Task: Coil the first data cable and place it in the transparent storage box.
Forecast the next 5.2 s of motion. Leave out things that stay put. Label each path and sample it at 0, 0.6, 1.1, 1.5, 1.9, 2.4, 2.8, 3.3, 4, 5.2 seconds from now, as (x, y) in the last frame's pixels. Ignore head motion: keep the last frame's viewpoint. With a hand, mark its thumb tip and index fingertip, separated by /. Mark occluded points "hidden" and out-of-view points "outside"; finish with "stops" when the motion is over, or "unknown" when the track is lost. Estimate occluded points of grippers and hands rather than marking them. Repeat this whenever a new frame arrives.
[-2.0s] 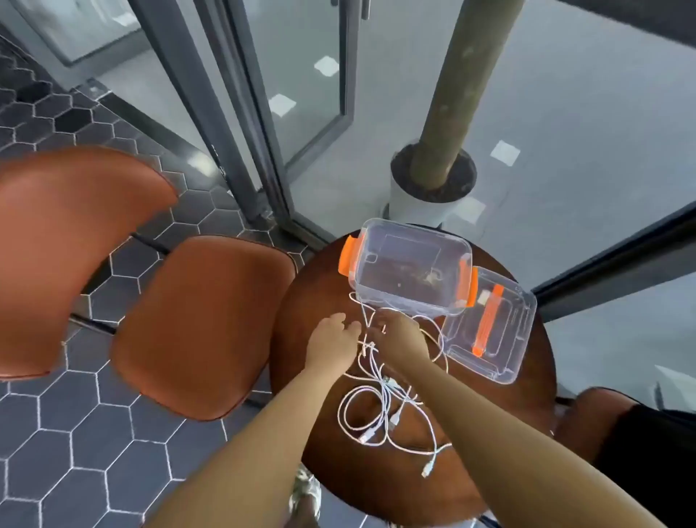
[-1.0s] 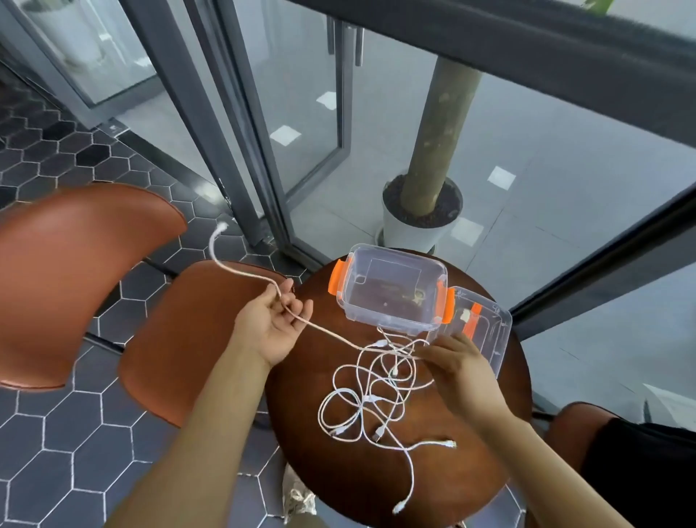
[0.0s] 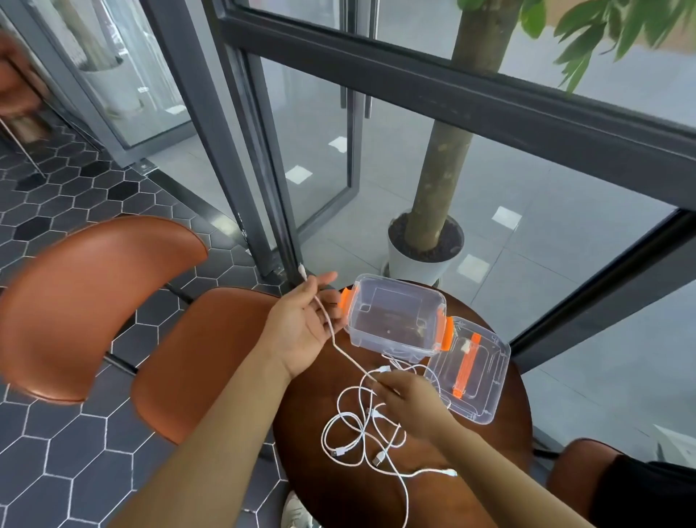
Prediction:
white data cable: (348, 357) (367, 345) (339, 328) (330, 333) (341, 346) (344, 339) (332, 339) (321, 325) (289, 309) (328, 332)
left hand: (315, 280)/(339, 279) (350, 321)/(374, 341) (334, 305)/(357, 306) (301, 283)/(322, 282) (322, 304)/(344, 316) (347, 342)/(354, 369) (336, 328)/(347, 351) (306, 293)/(325, 296) (250, 254)/(273, 255) (332, 308)/(352, 327)
right hand: (373, 382)/(374, 397) (380, 304)/(387, 318) (340, 327)/(342, 314) (353, 364)/(343, 363) (379, 335)/(383, 341) (342, 304)/(350, 312) (342, 312)/(338, 313) (342, 345)/(336, 340) (357, 346)/(375, 364) (351, 281)/(352, 300)

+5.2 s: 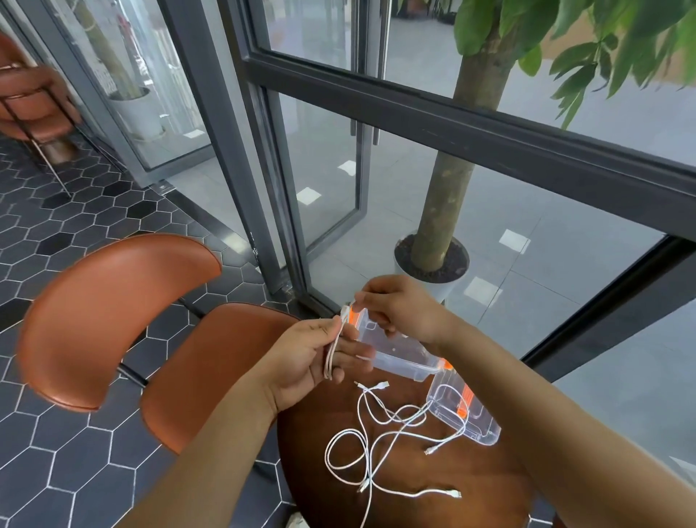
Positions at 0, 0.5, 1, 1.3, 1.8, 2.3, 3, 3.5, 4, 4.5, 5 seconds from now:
white data cable: (336, 343) (347, 340) (350, 337) (334, 315) (360, 335) (354, 337) (372, 334) (379, 330) (382, 312) (394, 315) (402, 345)
left hand: (340, 320)/(359, 338) (346, 319)/(370, 328) (346, 307)/(368, 311) (308, 286)/(324, 290) (349, 307)/(361, 321) (360, 327)/(373, 343) (360, 310)/(362, 331) (368, 315)/(364, 333) (369, 312)/(378, 316) (378, 320)/(390, 325) (389, 342)/(396, 345)
right hand: (359, 296)/(360, 314) (361, 307)/(361, 313) (357, 336)/(340, 311) (363, 363)/(357, 356) (403, 345)/(397, 345) (375, 316)/(364, 328) (376, 359)/(370, 361) (391, 335)/(379, 343) (403, 328)/(404, 333) (435, 334)/(438, 328) (415, 355)/(415, 335)

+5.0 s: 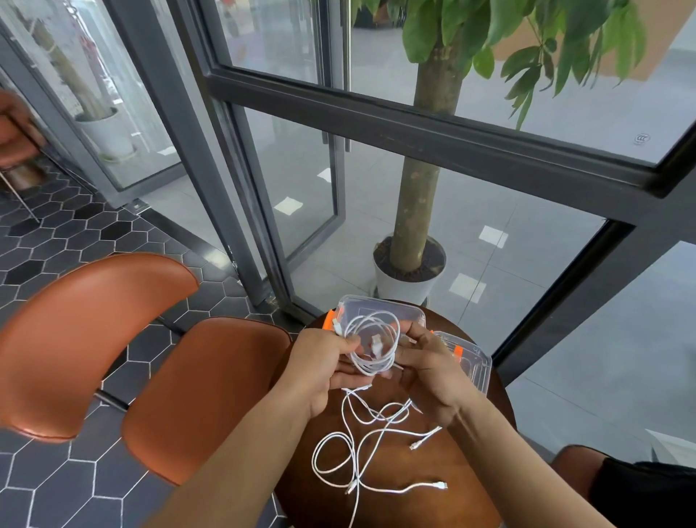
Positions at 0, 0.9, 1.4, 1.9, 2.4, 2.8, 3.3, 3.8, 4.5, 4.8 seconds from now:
white data cable: (370, 342) (370, 341) (372, 334) (363, 340) (370, 358) (368, 369) (364, 353) (369, 368) (368, 372) (374, 374)
left hand: (358, 341)/(366, 343) (356, 344)/(364, 340) (362, 345)/(372, 339) (349, 348)/(361, 350) (355, 369)/(370, 363) (365, 350)/(376, 369) (348, 334)/(356, 356) (363, 346)/(358, 373) (366, 353)/(373, 356) (369, 355)/(381, 361)
right hand: (381, 350)/(381, 331) (380, 356)/(392, 304) (392, 347)/(397, 325) (389, 352)/(399, 353) (384, 365)/(387, 355) (374, 370)/(375, 362) (394, 358)/(403, 359) (385, 367)/(380, 367) stops

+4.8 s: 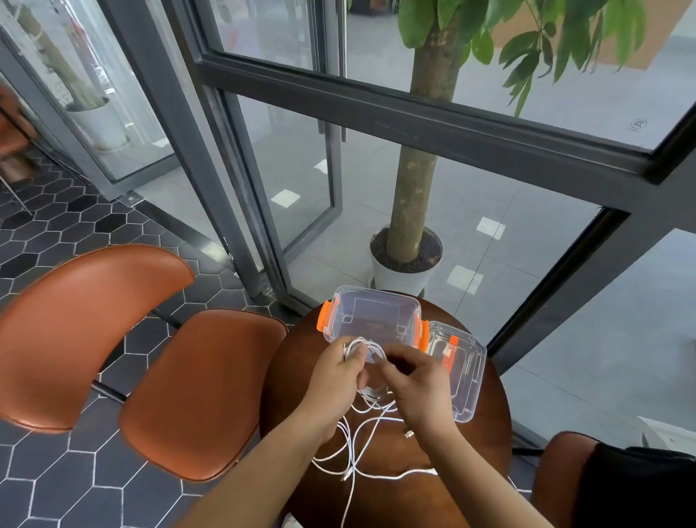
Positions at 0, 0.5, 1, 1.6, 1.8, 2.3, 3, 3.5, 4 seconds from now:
white data cable: (368, 363) (371, 369) (372, 364) (368, 368) (373, 364) (387, 362) (378, 326) (366, 312) (361, 323)
left hand: (363, 345)/(375, 350) (368, 346)/(385, 352) (365, 349)/(356, 336) (354, 356)/(353, 340) (361, 351)/(371, 344) (365, 355)/(376, 347) (362, 319)/(367, 315) (354, 310)/(358, 305) (350, 320)/(349, 317)
right hand: (378, 357)/(372, 355) (382, 361)/(391, 345) (384, 360)/(383, 358) (380, 369)/(389, 365) (378, 364)/(391, 359) (399, 363)/(407, 357) (391, 327)/(398, 324) (374, 312)/(380, 310) (373, 324)/(374, 322)

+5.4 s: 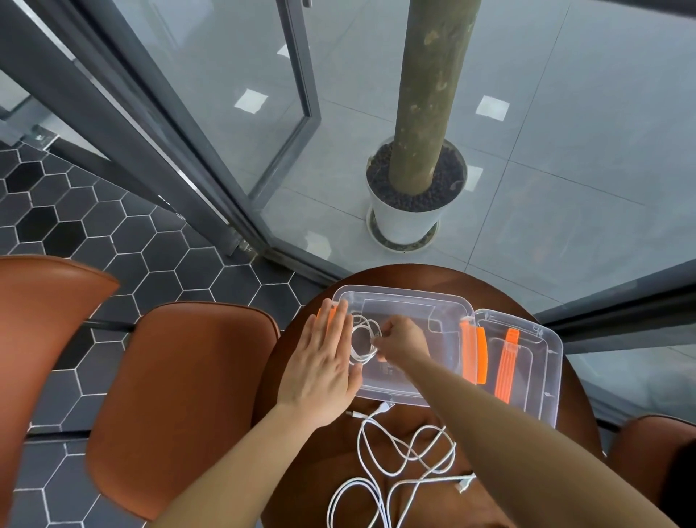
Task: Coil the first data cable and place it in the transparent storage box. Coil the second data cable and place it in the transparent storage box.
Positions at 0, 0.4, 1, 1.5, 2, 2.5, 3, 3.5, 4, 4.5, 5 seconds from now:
white data cable: (364, 495) (364, 495) (364, 495) (364, 495) (373, 482) (359, 499) (336, 504) outside outside outside (323, 527)
left hand: (360, 359)/(346, 312) (360, 362)/(351, 317) (356, 427)/(341, 377) outside/(331, 494) (352, 456)/(342, 440) (356, 483)/(357, 478) (242, 524)/(270, 510) outside outside (160, 492)/(167, 485) (206, 521)/outside
right hand: (377, 344)/(381, 339) (385, 341)/(388, 333) (418, 382)/(413, 370) (427, 489)/(416, 478) (397, 497)/(393, 473) (397, 483)/(402, 464) outside (388, 509)/(384, 505) (425, 501)/(399, 501) outside outside

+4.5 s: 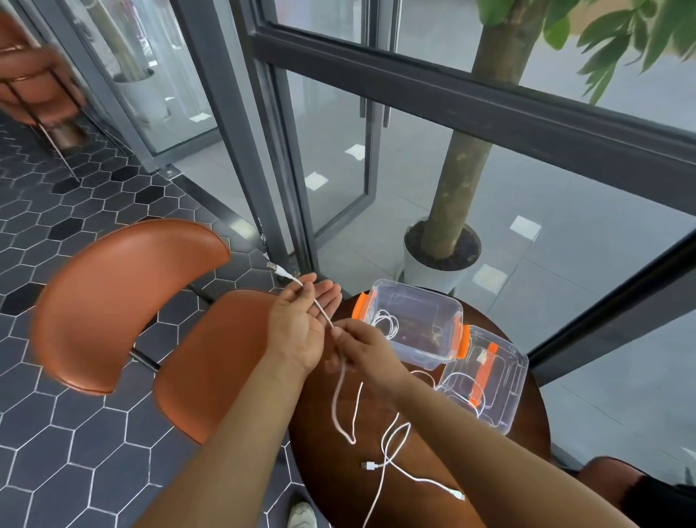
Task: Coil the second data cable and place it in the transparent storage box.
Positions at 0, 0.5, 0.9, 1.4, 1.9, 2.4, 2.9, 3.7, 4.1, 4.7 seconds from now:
white data cable: (341, 376) (352, 382) (354, 399) (339, 377) (330, 379) (333, 383) (332, 363) (325, 346) (333, 365) (329, 377)
left hand: (311, 286)/(319, 278) (321, 309)/(334, 318) (341, 344)/(359, 361) (334, 357)/(352, 369) (309, 332)/(324, 333) (326, 345)/(347, 359) (328, 339)/(351, 340) (305, 312)/(320, 313) (326, 332)/(353, 344) (336, 352)/(354, 363)
right hand: (334, 329)/(324, 336) (348, 374)/(344, 382) (376, 397)/(391, 414) (353, 337)/(352, 342) (346, 403)/(350, 412) (369, 358)/(380, 369) (350, 322)/(345, 339) (358, 384)/(348, 386) (364, 361)/(375, 369) (346, 328)/(349, 335)

